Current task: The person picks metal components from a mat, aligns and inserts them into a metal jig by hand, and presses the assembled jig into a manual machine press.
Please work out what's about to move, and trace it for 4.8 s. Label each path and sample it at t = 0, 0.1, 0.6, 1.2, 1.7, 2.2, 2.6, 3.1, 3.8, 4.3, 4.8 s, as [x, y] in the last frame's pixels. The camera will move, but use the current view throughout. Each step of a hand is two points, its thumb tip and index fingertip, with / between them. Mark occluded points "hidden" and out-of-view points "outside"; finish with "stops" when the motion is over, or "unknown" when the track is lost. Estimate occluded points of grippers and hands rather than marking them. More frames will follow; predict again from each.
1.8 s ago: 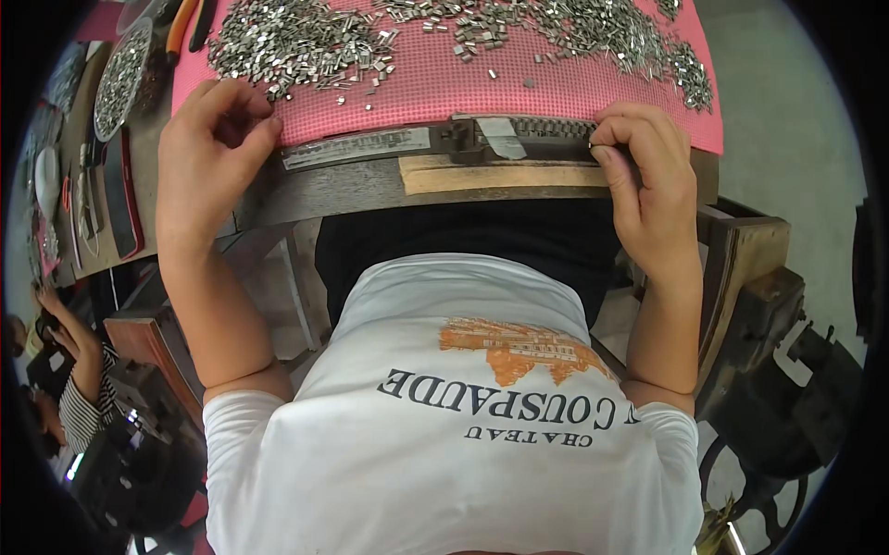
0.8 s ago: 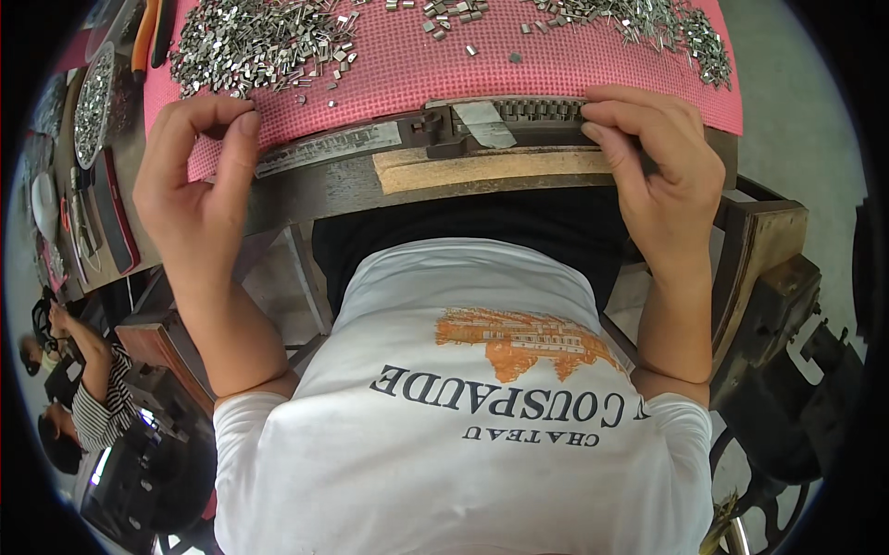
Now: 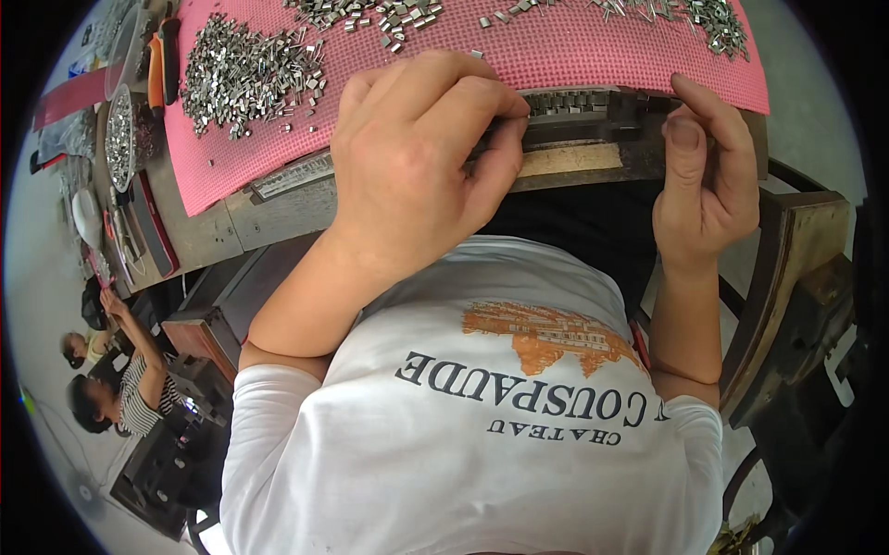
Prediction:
long hinged metal jig: [556, 118] [556, 118] [487, 125] [476, 148] [478, 134] [479, 136] [457, 146] stops
left hand: [492, 118]/[506, 108] [499, 115]/[513, 106] [436, 141]/[416, 65] [412, 192]/[392, 166] [417, 169]/[400, 150] [412, 196]/[405, 193] [396, 151]/[393, 128] [331, 132]/[349, 119] [365, 88]/[358, 64] [360, 67]/[361, 53] [370, 66]/[369, 58]
right hand: [660, 115]/[677, 87] [660, 111]/[672, 86] [623, 135]/[635, 92] [604, 161]/[625, 120] [600, 141]/[618, 99] [631, 177]/[649, 136] [644, 180]/[654, 131] [404, 23]/[327, 18] [535, 83]/[490, 63] [477, 52]/[465, 39] [458, 27]/[465, 24]

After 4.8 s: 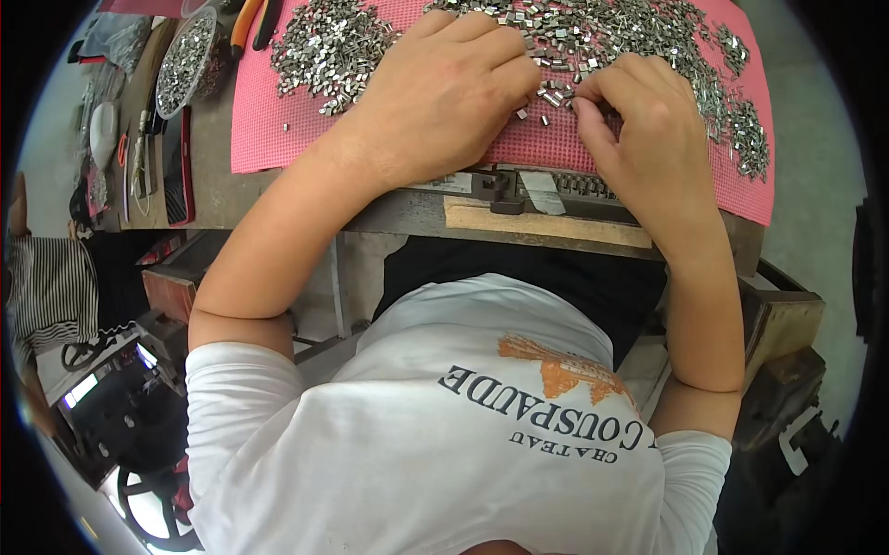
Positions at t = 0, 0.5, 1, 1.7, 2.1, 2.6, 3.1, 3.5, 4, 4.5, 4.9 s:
small silver metal link: [521, 114] [496, 125] [499, 126] [568, 181] hidden hidden hidden hidden hidden hidden hidden
small silver metal link: hidden [563, 106] [559, 105] [592, 183] [577, 182] [584, 185] hidden hidden hidden hidden hidden
left hand: [511, 103]/[515, 97] [472, 122]/[480, 106] [479, 134]/[483, 115] [539, 184]/[552, 172] [544, 185]/[563, 172] [538, 198]/[555, 178] [528, 191]/[549, 181] [528, 194]/[557, 181] [468, 100]/[476, 73] [492, 124]/[495, 109] [501, 128]/[500, 111]
right hand: [587, 104]/[594, 105] [580, 114]/[588, 116] [572, 112]/[579, 111] [603, 192]/[601, 180] [597, 193]/[589, 176] [603, 189]/[597, 178] [588, 194]/[580, 175] [587, 157]/[586, 142] [580, 114]/[583, 101] stops

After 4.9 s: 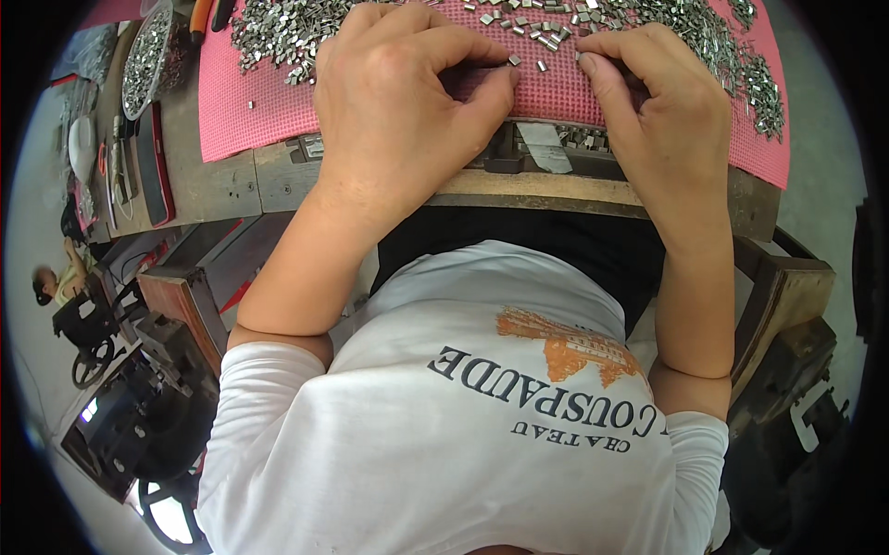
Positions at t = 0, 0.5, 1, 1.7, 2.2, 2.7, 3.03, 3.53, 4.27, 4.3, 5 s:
small silver metal link: [540, 65] [540, 65] [540, 65] [540, 65] [540, 65] [540, 65] [540, 65] [540, 65] [540, 65] [540, 65] [556, 75]
left hand: [494, 74]/[492, 54] [504, 66]/[501, 50] [575, 138]/[589, 124] [572, 142]/[591, 113] [532, 134]/[546, 115] [522, 123]/[534, 111] [525, 123]/[541, 115] [543, 125]/[565, 116] [458, 26]/outside [465, 25]/outside [487, 46]/[479, 28]
right hand: [590, 58]/[588, 41] [617, 65]/[617, 55] [642, 142]/[649, 132] [634, 148]/[633, 128] [637, 147]/[635, 132] [589, 139]/[590, 127] [592, 135]/[590, 123] [654, 128]/[650, 112] [623, 79]/[620, 66] [620, 81]/[619, 72] [586, 80]/[579, 63]

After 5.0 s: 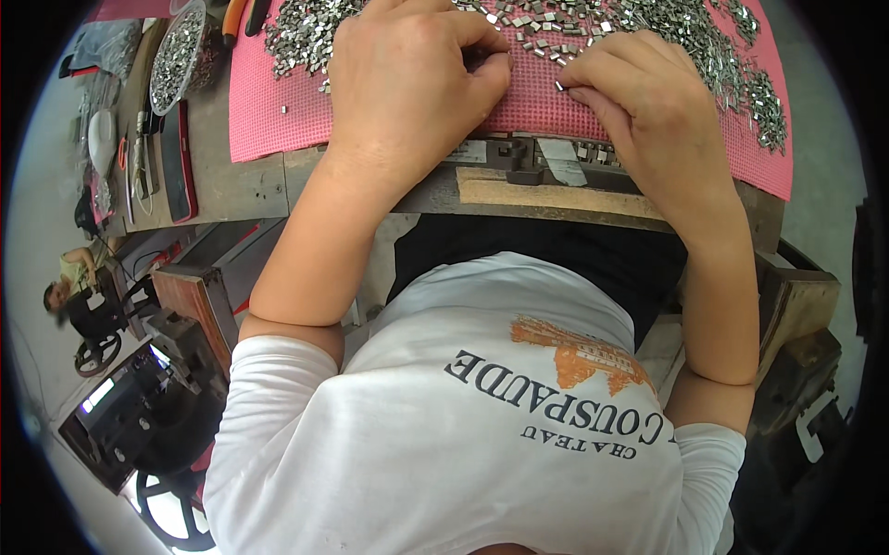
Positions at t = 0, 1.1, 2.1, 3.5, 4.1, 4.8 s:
small silver metal link: [560, 86] [644, 139] hidden hidden hidden hidden
left hand: [495, 61]/[488, 44] [613, 139]/[627, 126] [426, 321]/[397, 292] [457, 207]/[437, 182] [492, 266]/[506, 244] [544, 243]/[543, 232]
right hand: [585, 90]/[579, 74] [668, 153]/[663, 136] [730, 286]/[741, 251] [715, 250]/[716, 229] [716, 264]/[719, 247] [711, 270]/[715, 255]

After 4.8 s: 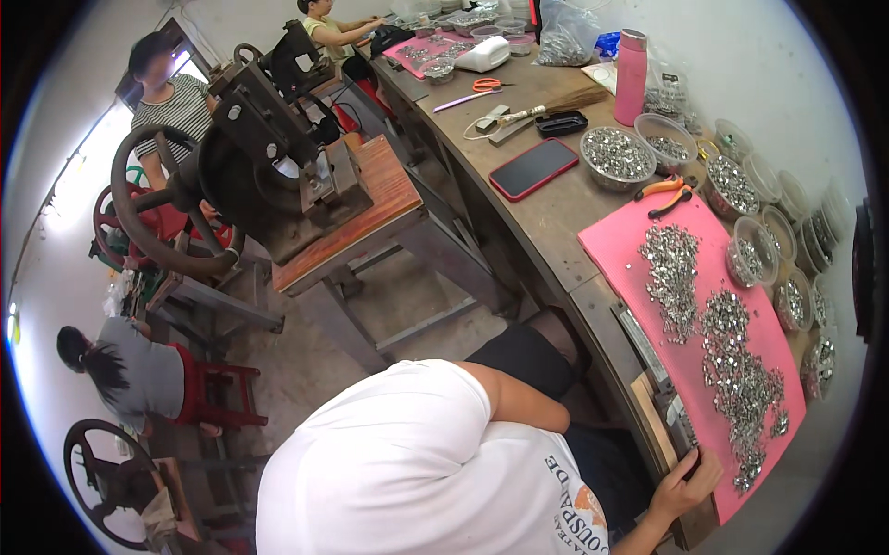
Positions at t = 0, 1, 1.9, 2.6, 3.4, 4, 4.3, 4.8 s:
right hand: [701, 454]/[705, 448] [693, 464]/[706, 457] [675, 462]/[688, 457] [691, 443]/[717, 430] [704, 411]/[712, 405] stops

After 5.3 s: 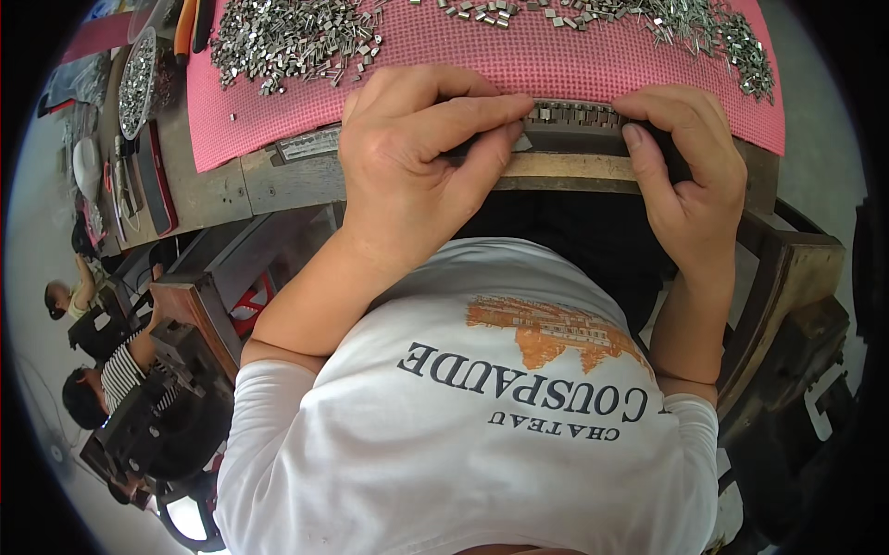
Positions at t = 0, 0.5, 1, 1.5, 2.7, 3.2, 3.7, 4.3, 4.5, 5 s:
long hinged metal jig: [545, 129] [545, 129] [482, 124] [540, 125] [666, 177] [657, 162] [616, 135] [611, 126] stops
left hand: [493, 130]/[513, 103] [489, 131]/[510, 95] [288, 160]/[263, 121] unknown
right hand: [638, 129]/[628, 108] [635, 129]/[627, 108] [674, 157]/[689, 117] [679, 155]/[706, 121] [738, 228]/[736, 175] [673, 234]/[684, 205] [796, 158]/[804, 137] [808, 73]/[806, 70] [809, 115]/[811, 113] [813, 116]/[816, 112]

